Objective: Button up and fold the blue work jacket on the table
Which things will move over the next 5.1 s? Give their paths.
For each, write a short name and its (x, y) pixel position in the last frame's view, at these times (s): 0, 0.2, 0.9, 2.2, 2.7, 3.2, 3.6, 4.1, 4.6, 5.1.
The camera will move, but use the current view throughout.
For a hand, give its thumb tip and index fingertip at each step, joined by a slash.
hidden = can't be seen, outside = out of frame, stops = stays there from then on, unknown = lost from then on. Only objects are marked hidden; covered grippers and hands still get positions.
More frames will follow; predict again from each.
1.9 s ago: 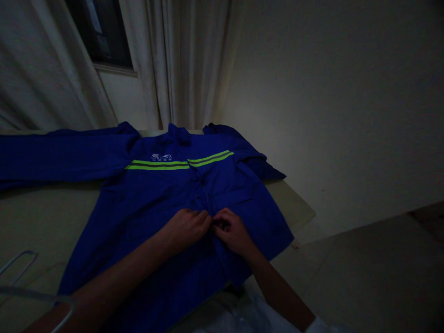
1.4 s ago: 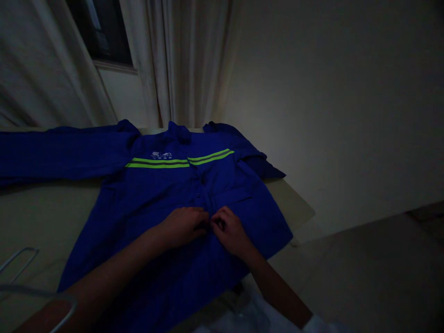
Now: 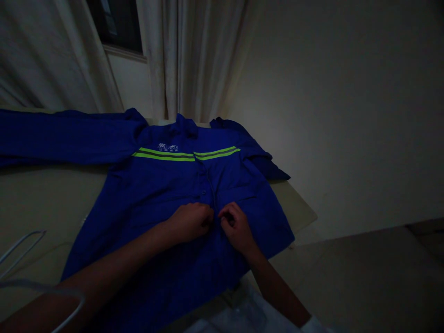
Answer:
left hand: (204, 226)/(209, 226) (204, 227)/(207, 230) (211, 216)/(213, 217) (207, 214)/(211, 215) (207, 215)/(209, 218) (209, 217)/(205, 213) (207, 219)/(207, 222) (208, 215)/(211, 216) (209, 216)/(213, 218) (208, 220)/(213, 222)
right hand: (223, 219)/(219, 218) (222, 219)/(219, 218) (217, 223)/(212, 215) (218, 217)/(215, 218) (219, 216)/(214, 218) (225, 211)/(221, 214) (224, 211)/(221, 214) (226, 210)/(221, 214) (225, 211)/(220, 217) (224, 213)/(220, 219)

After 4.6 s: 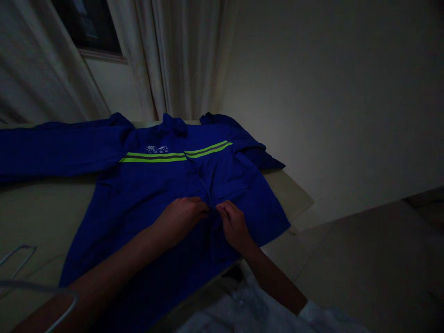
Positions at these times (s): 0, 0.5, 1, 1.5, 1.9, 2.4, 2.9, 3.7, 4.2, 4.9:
right hand: (218, 206)/(214, 213) (217, 208)/(214, 214) (216, 210)/(212, 215) (214, 212)/(211, 213) (211, 216)/(211, 211) (213, 216)/(212, 213) (214, 217)/(213, 214) (216, 216)/(214, 219) (214, 220)/(212, 220) (211, 232)/(213, 221)

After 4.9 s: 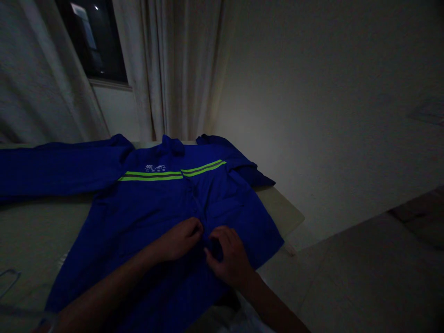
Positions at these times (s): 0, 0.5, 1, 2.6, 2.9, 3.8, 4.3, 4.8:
blue work jacket with neon stripes: (178, 223) (178, 226) (180, 224) (173, 208) (169, 205) (169, 207) (172, 208) (178, 207)
left hand: (200, 231)/(201, 235) (205, 239)/(201, 244) (206, 232)/(201, 238) unknown
right hand: (206, 251)/(208, 239) (226, 284)/(225, 283) (218, 207)/(214, 208) (178, 139)/(183, 138) (189, 155)/(186, 149) (165, 168)/(167, 159) (234, 144)/(238, 145) (232, 143)/(234, 140)

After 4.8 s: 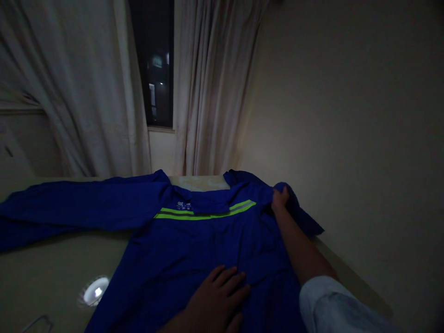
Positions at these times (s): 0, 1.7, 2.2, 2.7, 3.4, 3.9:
blue work jacket with neon stripes: (205, 257) (203, 261) (215, 258) (214, 264) (220, 266) hidden
right hand: (263, 182)/(265, 179) (247, 206)/(245, 207) (257, 200)/(250, 198) (264, 200)/(255, 197) (266, 186)/(271, 176) (307, 266)/(302, 256)

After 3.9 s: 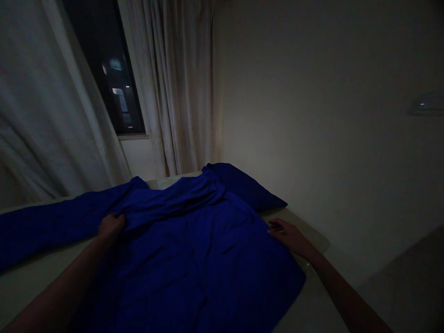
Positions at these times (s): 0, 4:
right hand: (267, 228)/(266, 223) (224, 132)/(230, 119)

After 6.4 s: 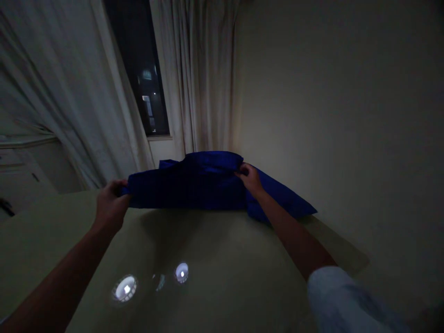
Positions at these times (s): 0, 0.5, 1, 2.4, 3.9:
blue work jacket with neon stripes: (194, 185) (211, 264) (189, 263) (195, 257) (182, 247)
left hand: (128, 187)/(125, 184) (149, 296)/(154, 272) (166, 290)/(169, 260) stops
right hand: (237, 172)/(241, 172) (254, 210)/(252, 212) (172, 184)/(173, 176) (226, 186)/(225, 180) (187, 197)/(187, 191)

